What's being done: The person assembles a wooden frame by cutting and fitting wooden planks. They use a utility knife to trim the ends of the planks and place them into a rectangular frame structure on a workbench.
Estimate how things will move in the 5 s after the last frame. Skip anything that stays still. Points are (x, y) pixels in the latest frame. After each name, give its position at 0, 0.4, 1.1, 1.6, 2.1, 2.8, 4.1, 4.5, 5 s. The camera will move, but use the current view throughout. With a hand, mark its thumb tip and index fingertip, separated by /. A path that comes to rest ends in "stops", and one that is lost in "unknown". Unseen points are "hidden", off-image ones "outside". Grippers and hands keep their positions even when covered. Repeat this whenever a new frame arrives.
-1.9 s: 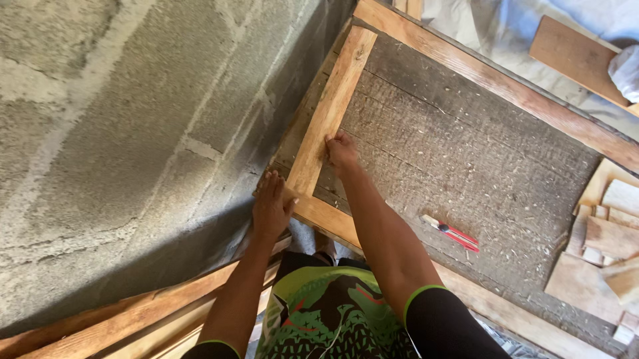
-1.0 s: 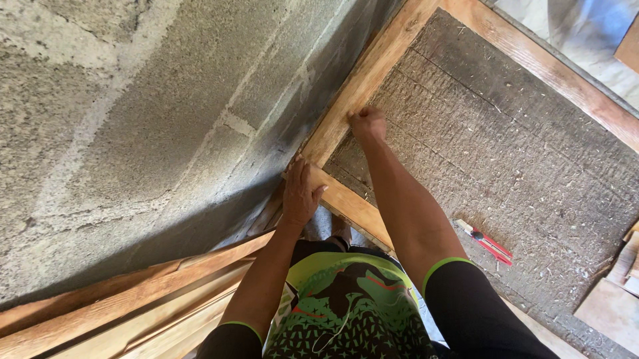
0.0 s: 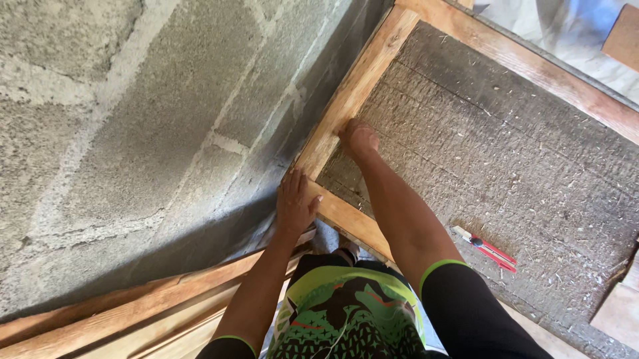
narrow wooden plank with a knot: (356, 92) (354, 91) (352, 89) (354, 89) (354, 90) (354, 90) (420, 84) (445, 171) (473, 200)
red utility knife: (485, 247) (485, 247) (485, 247) (485, 247) (485, 247) (482, 266) (491, 284) (548, 291) (519, 249)
left hand: (319, 198)/(302, 174) (322, 163)/(311, 143) (352, 117)/(357, 94) (350, 120)/(349, 90) (345, 113)/(345, 86) (342, 128)/(336, 111) (373, 121)/(369, 118) (461, 203)/(457, 192) (468, 223)/(467, 209)
right hand: (335, 129)/(353, 128) (378, 179)/(389, 167) (449, 247)/(477, 238) (462, 267)/(503, 251) (463, 268)/(494, 250) (479, 262)/(480, 260) (466, 271)/(463, 265) (519, 278)/(523, 271) (503, 254)/(511, 240)

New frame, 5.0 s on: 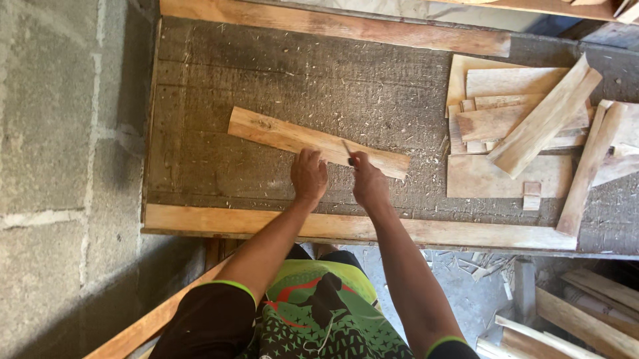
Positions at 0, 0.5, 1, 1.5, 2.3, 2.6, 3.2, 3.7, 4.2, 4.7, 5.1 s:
red utility knife: (352, 158) (328, 139) (325, 138) (332, 148) (384, 159) (385, 163) (375, 156) (380, 165) (384, 173) (424, 161) (420, 159)
left hand: (325, 163)/(320, 154) (312, 165)/(322, 140) (313, 163)/(320, 137) (313, 162)/(319, 139) (330, 163)/(325, 139) (360, 176)/(358, 150) (357, 174)/(359, 147) (357, 176)/(357, 150) (357, 173)/(356, 147) (362, 177)/(351, 144) (361, 179)/(348, 144)
right hand: (355, 171)/(355, 156) (339, 149)/(328, 134) (339, 151)/(326, 135) (345, 160)/(333, 148) (385, 167)/(385, 151) (387, 171)/(382, 157) (383, 169)/(370, 154) (386, 180)/(375, 164) (391, 186)/(382, 172) (403, 175)/(405, 161) (404, 169)/(403, 166)

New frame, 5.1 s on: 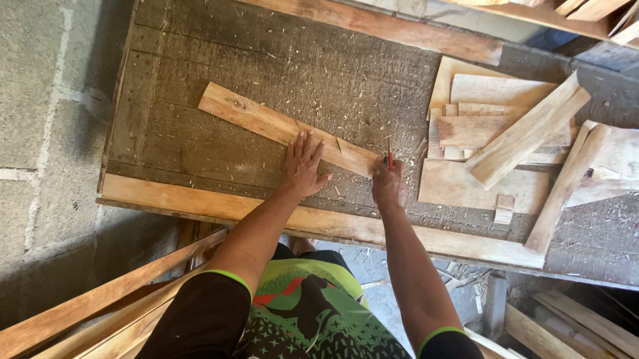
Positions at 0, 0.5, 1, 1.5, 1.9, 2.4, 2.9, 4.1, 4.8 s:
red utility knife: (389, 160) (377, 163) (361, 162) (358, 161) (360, 172) (365, 163) (360, 161) (362, 167) (385, 157)
left hand: (331, 176)/(322, 139) (353, 188)/(352, 155) (353, 190)/(349, 154) (351, 187)/(349, 153) (350, 187)/(349, 156) (352, 186)/(351, 153) (353, 186)/(350, 154) (349, 186)/(350, 152) (345, 187)/(349, 156)
right hand: (377, 170)/(377, 167) (384, 185)/(378, 156) (371, 179)/(362, 158) (366, 180)/(359, 158) (367, 187)/(359, 167) (372, 173)/(365, 155) (369, 174)/(362, 154) (367, 188)/(358, 167) (372, 169)/(372, 157)

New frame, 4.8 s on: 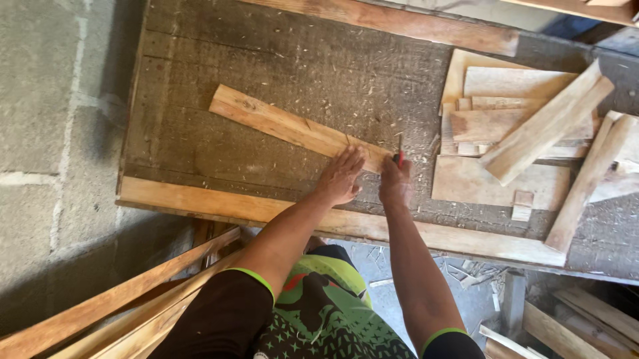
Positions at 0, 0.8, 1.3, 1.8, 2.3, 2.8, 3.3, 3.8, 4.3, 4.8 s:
narrow wooden plank with a knot: (303, 133) (304, 131) (303, 127) (309, 131) (300, 131) (300, 125) (294, 122) (280, 112) (251, 114) (159, 106)
red utility knife: (399, 157) (404, 159) (418, 159) (414, 146) (388, 156) (374, 170) (361, 169) (333, 172) (360, 162) (366, 164)
left hand: (359, 188)/(362, 156) (294, 145)/(279, 117) (283, 147)/(261, 115) (288, 152)/(289, 155) (320, 170)/(324, 169) (322, 170)/(325, 166) (322, 180)/(317, 175) (282, 166)/(281, 161) (236, 168)/(239, 162) (179, 166)/(152, 155)
right hand: (386, 169)/(386, 157) (386, 174)/(393, 159) (395, 169)/(403, 158) (398, 155)/(403, 151) (374, 174)/(371, 173) (356, 191)/(365, 174) (348, 191)/(354, 180) (327, 189)/(324, 181) (354, 183)/(348, 166) (359, 188)/(355, 167)

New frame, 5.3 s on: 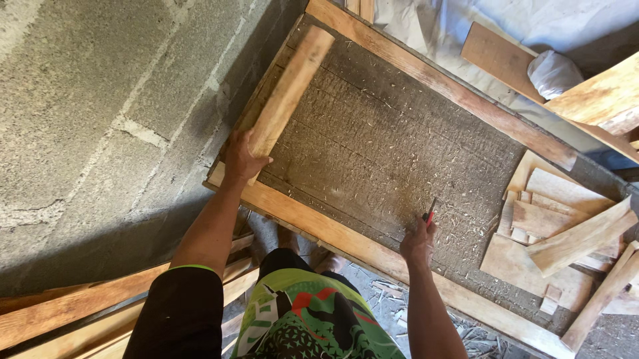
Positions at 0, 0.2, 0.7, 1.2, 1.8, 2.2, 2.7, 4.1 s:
narrow wooden plank with a knot: (282, 102) (280, 96) (269, 97) (271, 98) (262, 104) (259, 107) (264, 94) (260, 102)
red utility knife: (428, 216) (427, 217) (428, 216) (431, 216) (428, 211) (428, 210) (431, 210) (431, 194)
left hand: (273, 160)/(251, 128) (266, 154)/(249, 125) (258, 144)/(240, 126) (259, 142)/(241, 126) (252, 151)/(239, 135) (249, 148)/(236, 135) (264, 140)/(241, 122) (272, 186)/(233, 177)
right hand: (412, 235)/(418, 216) (411, 234)/(417, 215) (411, 235)/(418, 215) (414, 234)/(421, 215) (411, 228)/(415, 210) (412, 226)/(413, 209) (410, 223)/(419, 208) (422, 200)/(418, 195)

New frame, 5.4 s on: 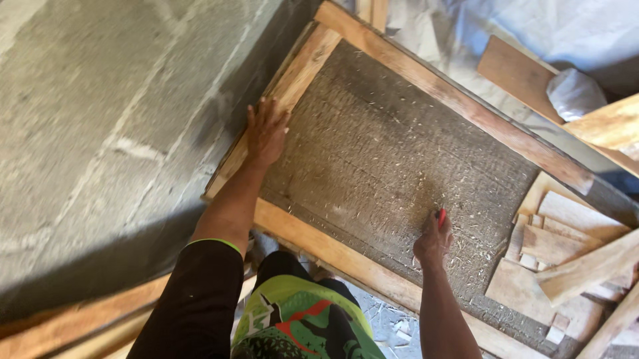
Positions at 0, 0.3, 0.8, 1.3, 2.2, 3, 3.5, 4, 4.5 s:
red utility knife: (441, 216) (440, 220) (440, 217) (437, 222) (564, 330) (548, 340) (553, 354) (552, 316) (492, 256)
curled pale veneer strip: (591, 266) (591, 266) (591, 266) (591, 266) (633, 298) outside outside outside (610, 331)
short flat veneer strip with a dark end: (557, 249) (557, 249) (557, 249) (557, 249) (557, 249) (582, 263) (610, 275) (504, 231) (449, 205)
left hand: (286, 130)/(288, 111) (280, 123)/(279, 102) (283, 120)/(279, 96) (315, 138)/(306, 106) (391, 251)/(390, 224) (496, 237)/(492, 227) (512, 232)/(511, 230) (413, 185)/(414, 179) (360, 168)/(359, 157)
right hand: (431, 232)/(430, 211) (431, 234)/(431, 212) (428, 232)/(430, 209) (423, 241)/(427, 216) (533, 305)/(550, 314) (543, 330)/(547, 325) (541, 338)/(544, 337) (534, 308)/(536, 302) (490, 248)/(495, 243)

